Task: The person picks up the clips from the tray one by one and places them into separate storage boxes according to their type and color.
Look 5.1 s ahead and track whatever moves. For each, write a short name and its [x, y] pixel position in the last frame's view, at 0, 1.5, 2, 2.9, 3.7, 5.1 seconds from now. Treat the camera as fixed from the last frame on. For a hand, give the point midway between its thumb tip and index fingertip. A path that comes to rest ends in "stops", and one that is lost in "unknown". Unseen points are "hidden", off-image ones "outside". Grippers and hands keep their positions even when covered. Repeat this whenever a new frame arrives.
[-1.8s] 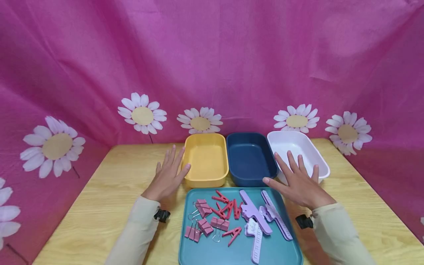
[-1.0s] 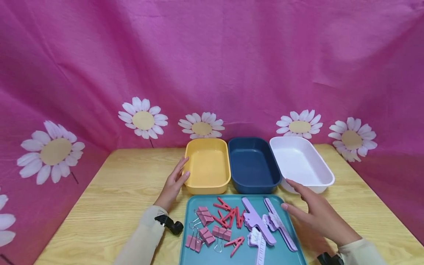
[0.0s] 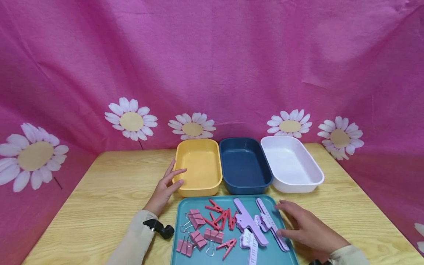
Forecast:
long purple bag clip: [270, 223] [262, 217] [260, 215] [264, 208] [268, 206] [277, 162]
right hand: [272, 215] [276, 231] [276, 223] [280, 203] [285, 197] [296, 160]

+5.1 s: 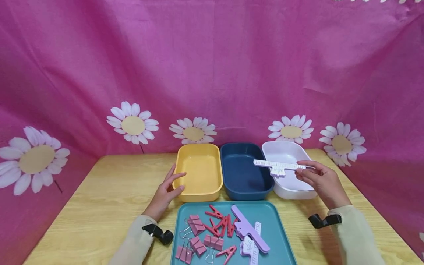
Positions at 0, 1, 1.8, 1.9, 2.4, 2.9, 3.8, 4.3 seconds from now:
long purple bag clip: [278, 167] [294, 161] [298, 168] [298, 168] [298, 171] [297, 170] [294, 174] [293, 174]
right hand: [297, 165] [308, 161] [308, 164] [308, 164] [308, 165] [306, 166] stops

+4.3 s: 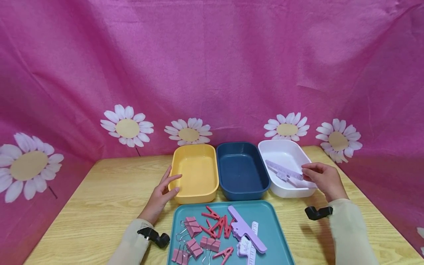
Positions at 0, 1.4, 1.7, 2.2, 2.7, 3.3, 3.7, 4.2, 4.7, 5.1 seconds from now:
long purple bag clip: [284, 172] [268, 174] stops
right hand: [301, 165] [265, 170] [257, 180] [254, 197] [254, 217] [253, 232] [252, 235] [252, 235] [254, 232] [258, 229]

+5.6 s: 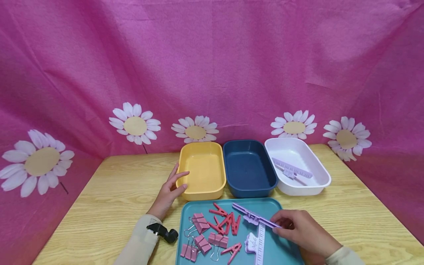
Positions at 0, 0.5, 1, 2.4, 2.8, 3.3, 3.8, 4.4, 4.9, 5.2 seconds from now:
long purple bag clip: [254, 217] [258, 210] [261, 206] [271, 198] [274, 187] [282, 161] [286, 149] [291, 152] stops
right hand: [270, 223] [274, 215] [280, 207] [292, 197] [295, 188] [302, 166] [303, 154] [308, 156] stops

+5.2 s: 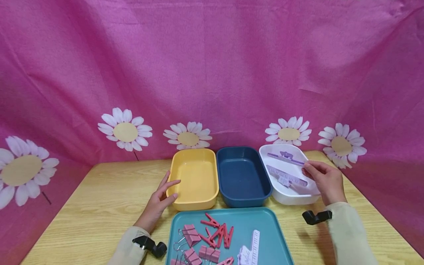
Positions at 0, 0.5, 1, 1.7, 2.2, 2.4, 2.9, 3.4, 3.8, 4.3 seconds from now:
long purple bag clip: [287, 158] [289, 158] [291, 157] [285, 165] [283, 165] [283, 165] [284, 165] [282, 164] [278, 163] [278, 163]
right hand: [305, 161] [306, 157] [309, 157] [301, 164] [298, 166] [296, 166] [294, 166] [293, 167] [294, 163] [295, 160]

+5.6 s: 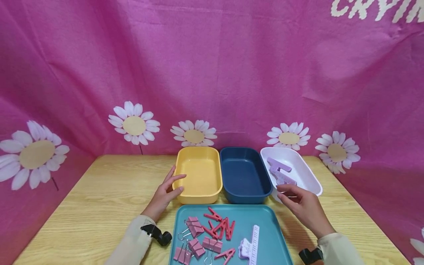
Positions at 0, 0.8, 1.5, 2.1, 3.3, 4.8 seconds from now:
long purple bag clip: [252, 249] [252, 249] [251, 249] [245, 246] [257, 227] [271, 164]
right hand: [276, 189] [257, 217] [256, 226] [263, 227] [277, 219] [290, 169]

